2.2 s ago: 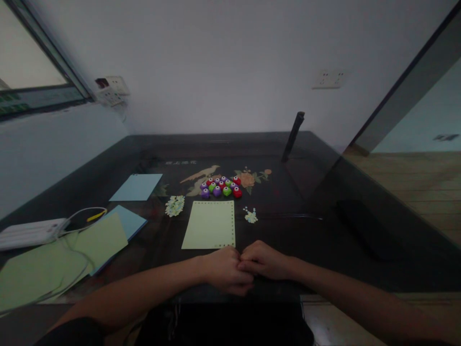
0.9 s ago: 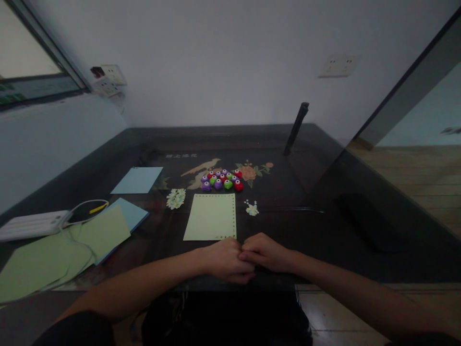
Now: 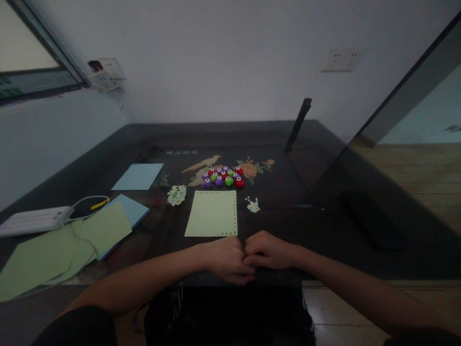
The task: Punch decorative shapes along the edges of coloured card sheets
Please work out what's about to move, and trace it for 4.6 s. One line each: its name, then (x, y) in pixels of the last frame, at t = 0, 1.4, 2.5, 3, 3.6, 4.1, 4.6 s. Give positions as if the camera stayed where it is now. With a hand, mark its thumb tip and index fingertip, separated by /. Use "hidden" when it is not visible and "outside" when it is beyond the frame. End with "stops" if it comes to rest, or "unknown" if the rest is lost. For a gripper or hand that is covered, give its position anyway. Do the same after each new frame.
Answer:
light green card sheet with punched edges: (212, 212) (212, 212) (214, 212) (214, 202) (222, 190) (215, 181) (214, 186)
left hand: (248, 279)/(240, 273) (209, 204)/(209, 190) (211, 206)/(207, 192) (204, 189)/(203, 184) (212, 208)/(211, 211) (210, 201)/(209, 205) (209, 204)/(213, 195)
right hand: (244, 265)/(256, 268) (224, 201)/(227, 191) (230, 196)/(230, 194) (232, 185)/(234, 184) (242, 171)/(243, 169) (238, 191)/(244, 194) (238, 192)/(243, 196)

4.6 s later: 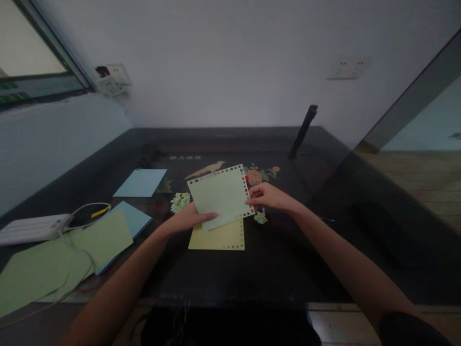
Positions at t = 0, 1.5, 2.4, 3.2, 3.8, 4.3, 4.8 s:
light green card sheet with punched edges: (220, 196) (228, 184) (232, 192) (231, 192) (229, 192) (231, 192) (234, 196)
small red craft punch: (247, 179) (267, 200) (259, 206) (259, 207) stops
left hand: (214, 215)/(218, 205) (238, 208)/(236, 213) (237, 217)/(233, 226) (237, 217)/(233, 228) (237, 218)/(234, 230) (238, 219)/(231, 236) (240, 222)/(234, 234)
right hand: (245, 202)/(250, 206) (270, 201)/(268, 195) (260, 211)/(260, 205) (258, 212)/(259, 206) (257, 213)/(258, 207) stops

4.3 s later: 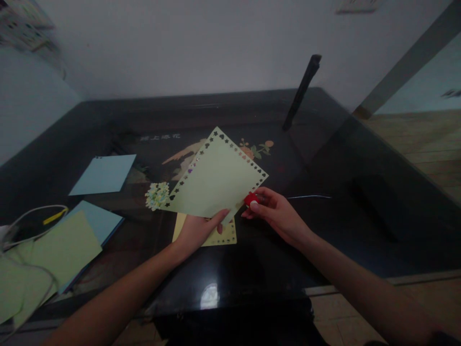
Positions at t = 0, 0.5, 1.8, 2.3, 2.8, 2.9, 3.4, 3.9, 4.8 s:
light green card sheet with punched edges: (216, 179) (221, 183) (222, 184) stops
left hand: (226, 211)/(219, 232) (229, 214)/(223, 228) (229, 215)/(220, 233) (230, 215)/(219, 236) (229, 215)/(219, 236) (229, 215)/(218, 236) (229, 215)/(218, 238) (231, 216)/(219, 237) (230, 215)/(230, 226)

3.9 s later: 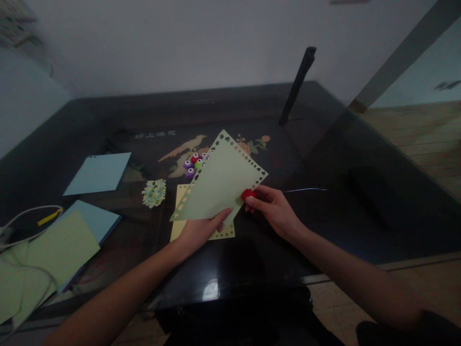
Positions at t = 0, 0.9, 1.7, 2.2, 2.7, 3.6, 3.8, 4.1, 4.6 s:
left hand: (228, 210)/(218, 232) (228, 209)/(228, 220) (230, 209)/(226, 230) (228, 208)/(224, 233) (229, 209)/(225, 232) (229, 210)/(227, 225) (229, 210)/(227, 228) (229, 209)/(225, 233) (224, 205)/(222, 228)
right hand: (244, 199)/(243, 195) (248, 198)/(248, 195) (248, 198)/(248, 195) (249, 198)/(248, 192) (249, 198)/(248, 194) (249, 199)/(247, 193) (249, 198)/(247, 193) (249, 198)/(247, 193) (250, 198)/(249, 187)

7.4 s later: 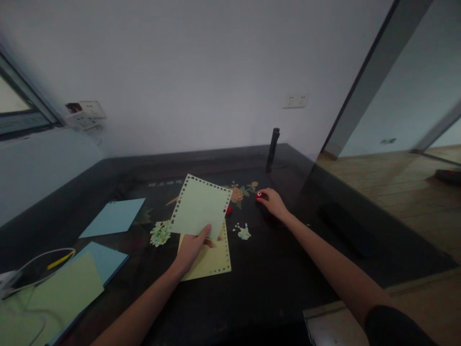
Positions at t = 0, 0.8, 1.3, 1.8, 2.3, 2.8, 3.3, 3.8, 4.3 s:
light green card sheet with punched edges: (202, 209) (218, 215) (225, 221) (231, 208) (264, 208) (286, 227) (283, 230) stops
left hand: (212, 225)/(212, 224) (220, 237)/(219, 247) (224, 243)/(225, 241) (215, 224)/(211, 219) (243, 221)/(238, 218) (270, 236)/(272, 235) (268, 239)/(271, 235) (268, 239)/(271, 235) (263, 235)/(269, 229)
right hand: (258, 198)/(257, 195) (260, 191)/(260, 190) (244, 211)/(246, 210) (249, 211)/(252, 210) (283, 216)/(285, 213) (303, 227)/(304, 219) (302, 231)/(300, 223) (302, 230)/(299, 226) (304, 225)/(301, 224)

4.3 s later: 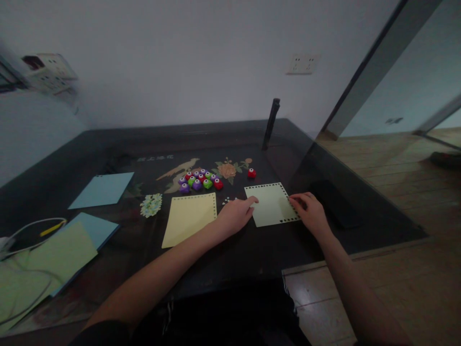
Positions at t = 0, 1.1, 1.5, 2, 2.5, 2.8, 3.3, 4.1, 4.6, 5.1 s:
yellow card sheet with punched edges: (191, 218) (191, 218) (191, 218) (190, 216) (190, 217) (188, 211) (207, 193) (212, 189) (216, 193) (224, 182)
left hand: (251, 208)/(257, 202) (196, 212)/(197, 197) (197, 211)/(196, 195) (197, 211)/(197, 195) (196, 209)/(196, 193) (186, 197)/(178, 180) (194, 202)/(196, 208) (195, 201)/(197, 208) (198, 204)/(199, 212) (195, 200)/(199, 203)
right hand: (291, 200)/(290, 199) (208, 206)/(207, 194) (210, 204)/(208, 194) (210, 199)/(207, 195) (211, 201)/(206, 193) (215, 193)/(213, 186) (234, 191)/(232, 188) (228, 210)/(229, 213) (230, 213)/(228, 211) (237, 199)/(238, 202)

